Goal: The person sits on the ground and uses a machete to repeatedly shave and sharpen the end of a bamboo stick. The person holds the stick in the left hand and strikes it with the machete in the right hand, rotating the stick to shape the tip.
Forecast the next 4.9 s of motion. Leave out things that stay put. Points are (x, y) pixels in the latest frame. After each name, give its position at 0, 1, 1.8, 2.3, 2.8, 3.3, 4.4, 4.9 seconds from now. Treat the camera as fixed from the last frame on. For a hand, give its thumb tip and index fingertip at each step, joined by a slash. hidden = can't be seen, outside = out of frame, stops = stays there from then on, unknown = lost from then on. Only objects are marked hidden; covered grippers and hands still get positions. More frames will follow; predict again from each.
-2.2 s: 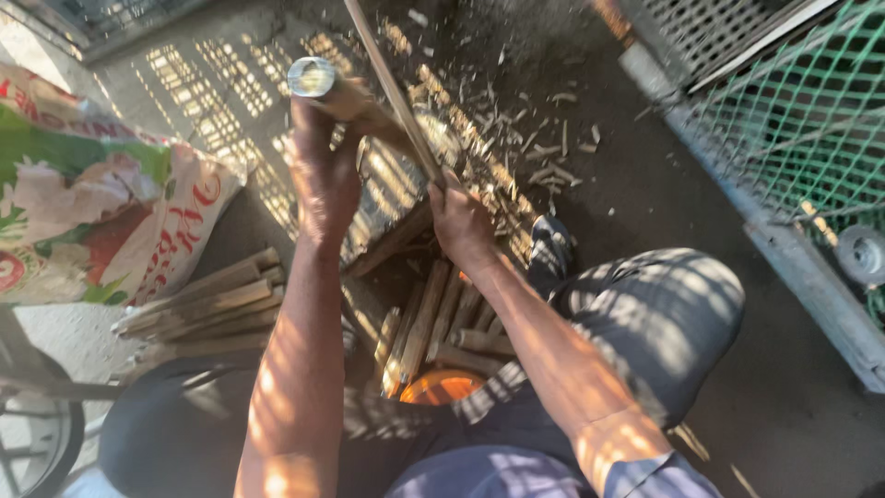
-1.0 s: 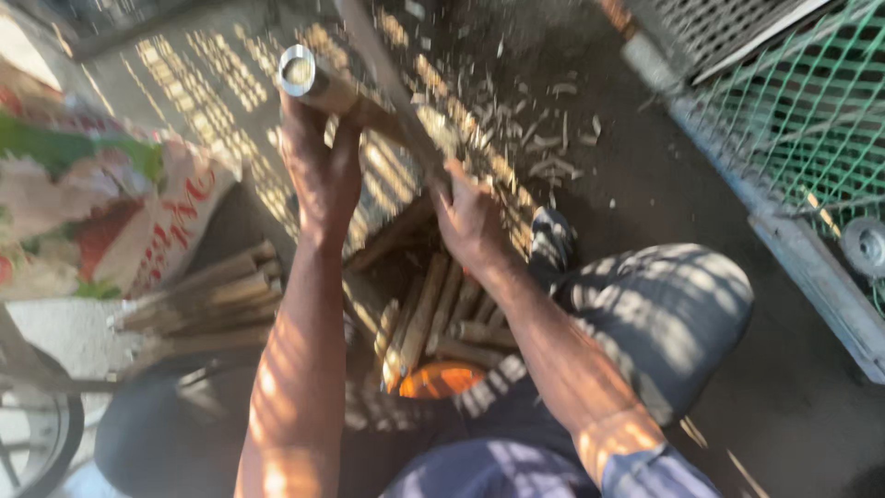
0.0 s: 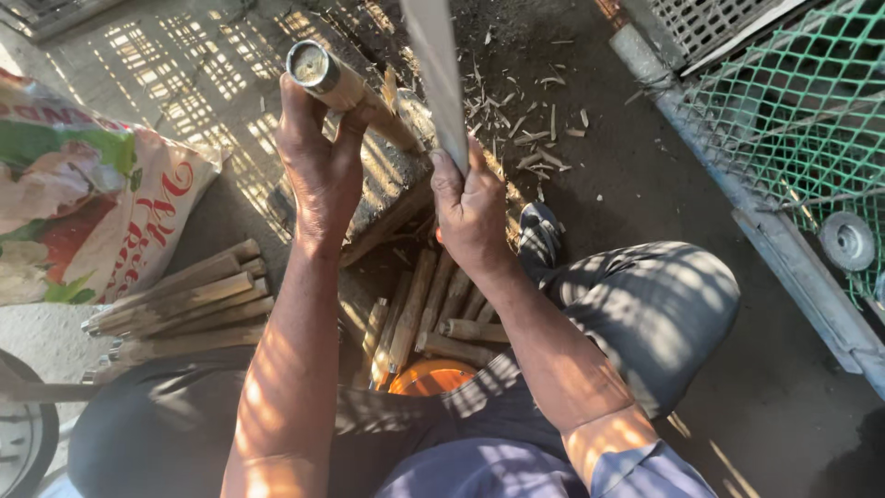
wooden stick with metal ferrule: (364, 105) (365, 101) (368, 105) (326, 94) (345, 105) (347, 103) (345, 124) (355, 127)
machete with orange handle: (445, 100) (402, 119) (401, 119) (402, 140) (395, 127) (393, 123) (402, 125) (378, 125)
left hand: (366, 100)/(335, 81) (365, 92)/(341, 84) (359, 94)/(336, 82) (320, 99)/(230, 48) (342, 105)/(316, 78) (352, 103)/(332, 73) (321, 103)/(337, 103) (332, 99)/(337, 83)
right hand: (442, 164)/(439, 152) (425, 185)/(423, 198) (419, 179)/(425, 184) (412, 200)/(416, 213) (416, 180)/(417, 181) (418, 191)/(420, 180) (430, 198)/(439, 182) (432, 200)/(438, 202)

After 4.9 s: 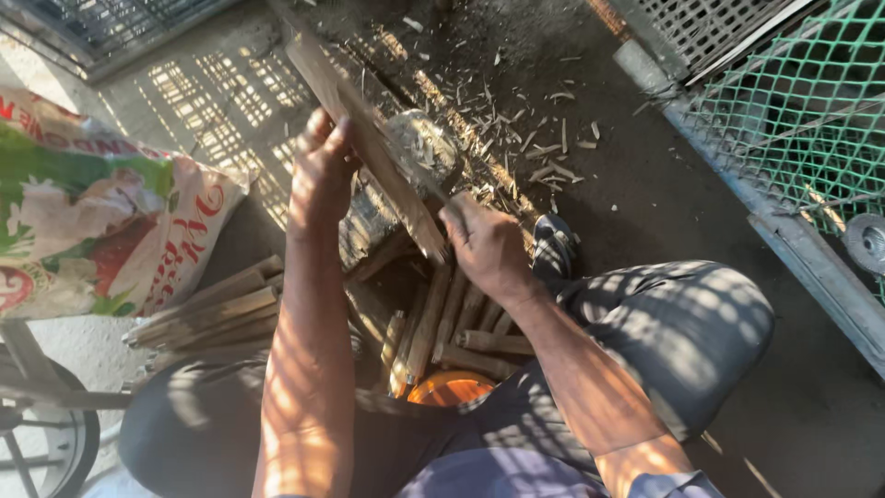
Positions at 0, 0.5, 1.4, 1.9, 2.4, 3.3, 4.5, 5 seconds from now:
wooden stick with metal ferrule: (371, 147) (366, 118) (364, 131) stops
machete with orange handle: (391, 144) (418, 124) (394, 133) (402, 137) (436, 128) (443, 129) (432, 122) (439, 127)
left hand: (349, 122)/(354, 107) (360, 118)/(329, 70) (354, 125)/(324, 97) (354, 118)/(327, 97) (350, 113)/(324, 88) (359, 118)/(332, 98) (354, 120)/(316, 78) (354, 123)/(311, 82)
right hand: (444, 213)/(451, 215) (442, 202)/(444, 200) (426, 208)/(424, 199) (426, 208)/(424, 198) (440, 190)/(438, 186) (448, 193)/(447, 175) (449, 196)/(445, 196) (447, 212)/(451, 187)

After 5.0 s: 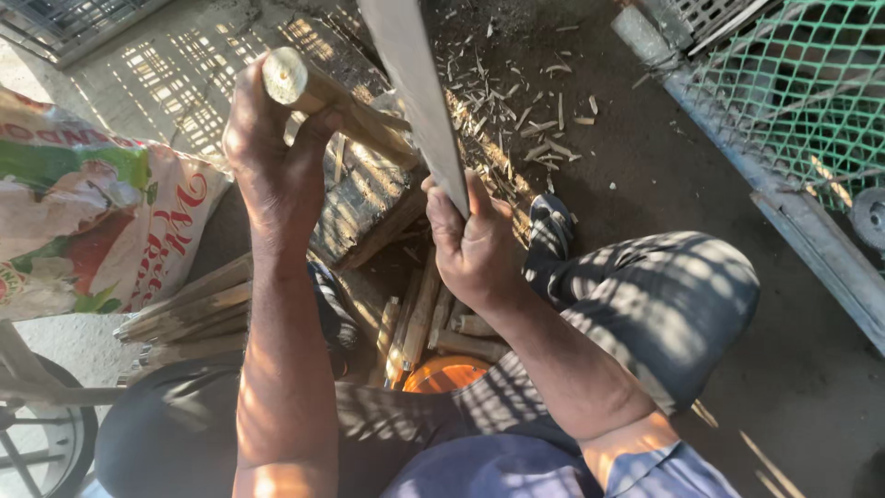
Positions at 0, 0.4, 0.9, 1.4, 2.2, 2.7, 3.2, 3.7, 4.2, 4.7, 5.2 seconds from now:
wooden stick with metal ferrule: (348, 115) (349, 114) (350, 115) (344, 110) (349, 112) (348, 112) (348, 116) (350, 112) (352, 115) (324, 108) (333, 112)
machete with orange handle: (426, 108) (423, 108) (425, 111) (399, 121) (395, 126) (388, 124) (402, 126) (393, 115) (404, 121) (401, 136) (380, 127)
left hand: (336, 106)/(287, 62) (336, 105)/(293, 66) (337, 99)/(300, 71) (330, 101)/(290, 58) (335, 110)/(310, 79) (331, 104)/(297, 63) (338, 102)/(327, 88) (331, 105)/(306, 74) (340, 99)/(308, 70) (302, 109)/(255, 50) (313, 100)/(263, 45)
right hand: (438, 199)/(441, 172) (441, 207)/(438, 172) (431, 195)/(428, 176) (430, 194)/(446, 177) (425, 201)/(426, 196) (416, 202)/(431, 177) (426, 192)/(442, 208) (430, 201)/(431, 190) (430, 198)/(437, 179) (418, 192)/(414, 214) (415, 199)/(416, 189)

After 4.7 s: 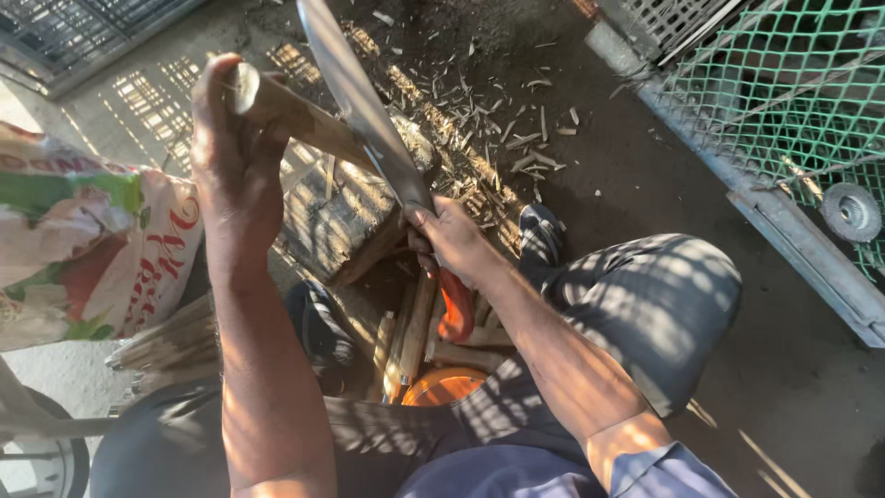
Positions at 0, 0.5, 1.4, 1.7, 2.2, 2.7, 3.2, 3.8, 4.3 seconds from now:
wooden stick with metal ferrule: (312, 127) (322, 131) (345, 134) (349, 132) (328, 128) (337, 133) (324, 129) stops
machete with orange handle: (389, 152) (367, 144) (402, 140) (391, 140) (387, 144) (393, 139) (401, 140) (366, 138) (374, 144)
left hand: (291, 130)/(245, 75) (302, 120)/(252, 70) (330, 126)/(291, 67) (337, 139)/(304, 80) (318, 122)/(266, 85) (328, 103)/(275, 80) (314, 117)/(251, 103) (311, 123)/(245, 103) (314, 114)/(260, 97)
right hand: (408, 206)/(405, 228) (404, 212)/(405, 203) (423, 199)/(424, 211) (422, 205)/(430, 193) (408, 211)/(406, 216) (423, 205)/(426, 194) (415, 205)/(412, 185) (404, 211)/(413, 196) (408, 206)/(416, 197)

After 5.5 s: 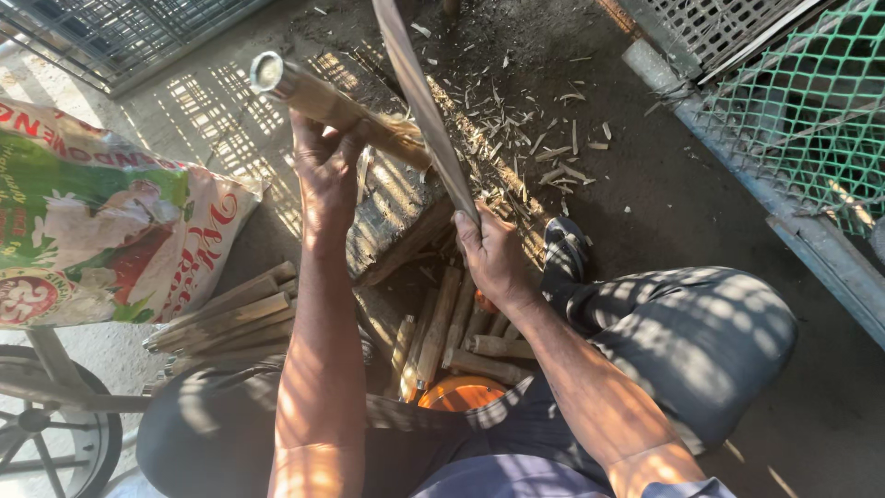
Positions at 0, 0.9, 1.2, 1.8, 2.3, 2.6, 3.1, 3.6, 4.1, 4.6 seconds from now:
wooden stick with metal ferrule: (346, 116) (350, 135) (349, 135) (359, 135) (353, 131) (359, 135) (351, 138) (358, 141) (360, 151) (362, 158)
machete with orange handle: (437, 141) (419, 136) (403, 147) (419, 148) (406, 150) (414, 149) (414, 141) (405, 151) (406, 153) (426, 158)
left hand: (354, 127)/(320, 87) (330, 124)/(298, 103) (332, 124)/(302, 99) (334, 121)/(308, 96) (336, 117)/(304, 93) (331, 117)/(304, 96) (322, 122)/(282, 94) (329, 132)/(301, 104) (345, 153)/(317, 121) (340, 159)/(325, 125)
right hand: (457, 215)/(456, 226) (442, 223)/(446, 195) (434, 216)/(434, 214) (439, 213)/(432, 217) (435, 212)/(447, 194) (439, 216)/(445, 208) (440, 207)/(444, 207) (439, 214)/(446, 228) (436, 219)/(442, 225) (453, 219)/(457, 218)

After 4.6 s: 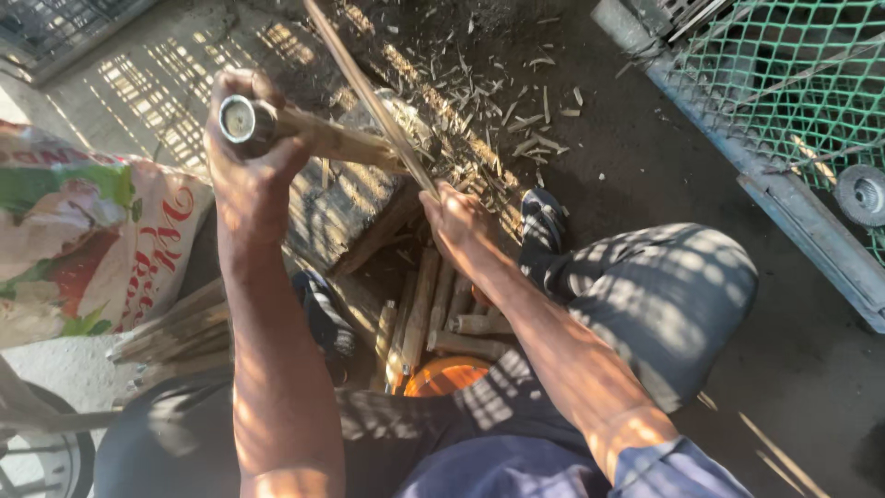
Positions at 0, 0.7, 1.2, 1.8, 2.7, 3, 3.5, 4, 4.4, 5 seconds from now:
wooden stick with metal ferrule: (322, 140) (312, 124) (302, 118) (303, 121) (363, 162) (356, 158) (357, 158) (352, 164) (343, 160) (362, 159)
machete with orange handle: (394, 136) (376, 145) (384, 150) (421, 145) (413, 135) (406, 140) (429, 136) (403, 154) (403, 137) (396, 145)
left hand: (299, 143)/(277, 105) (292, 114)/(255, 88) (272, 85)/(204, 72) (281, 94)/(210, 67) (313, 147)/(308, 148) (307, 147)/(314, 144) (308, 150)/(327, 156) (297, 150)/(300, 151) (302, 148)/(279, 133) (325, 154)/(311, 159)
right hand: (427, 199)/(432, 197) (410, 202)/(421, 205) (417, 198)/(424, 198) (435, 206)/(437, 203) (432, 189)/(435, 195) (429, 191)/(430, 186) (431, 188)/(441, 183) (431, 184)/(438, 179) (427, 192)/(433, 198) (429, 206)/(437, 214)

